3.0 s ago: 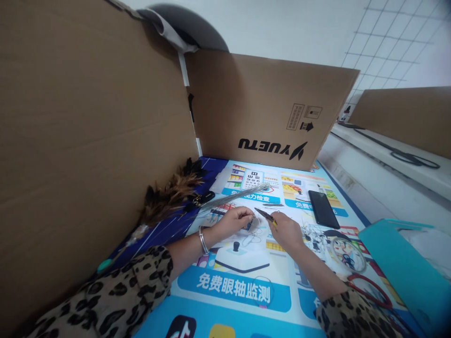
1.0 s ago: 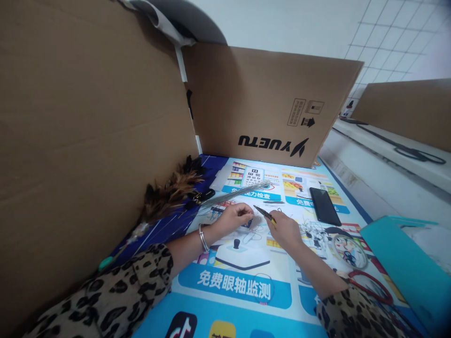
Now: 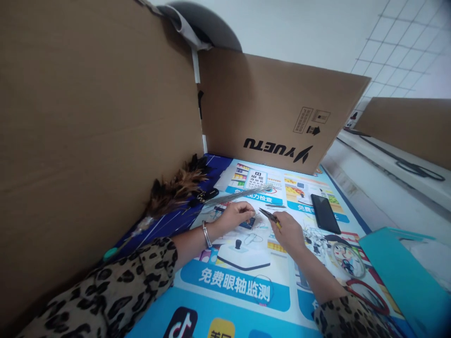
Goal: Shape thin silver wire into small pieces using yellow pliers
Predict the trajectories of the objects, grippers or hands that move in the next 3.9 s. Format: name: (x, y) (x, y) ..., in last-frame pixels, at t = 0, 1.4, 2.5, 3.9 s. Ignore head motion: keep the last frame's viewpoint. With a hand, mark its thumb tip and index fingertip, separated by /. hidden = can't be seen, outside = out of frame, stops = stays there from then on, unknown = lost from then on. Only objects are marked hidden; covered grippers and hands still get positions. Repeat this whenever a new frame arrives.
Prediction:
right hand: (274, 221)/(274, 216) (275, 221)/(275, 214) (269, 223)/(269, 224) (267, 223)/(269, 226)

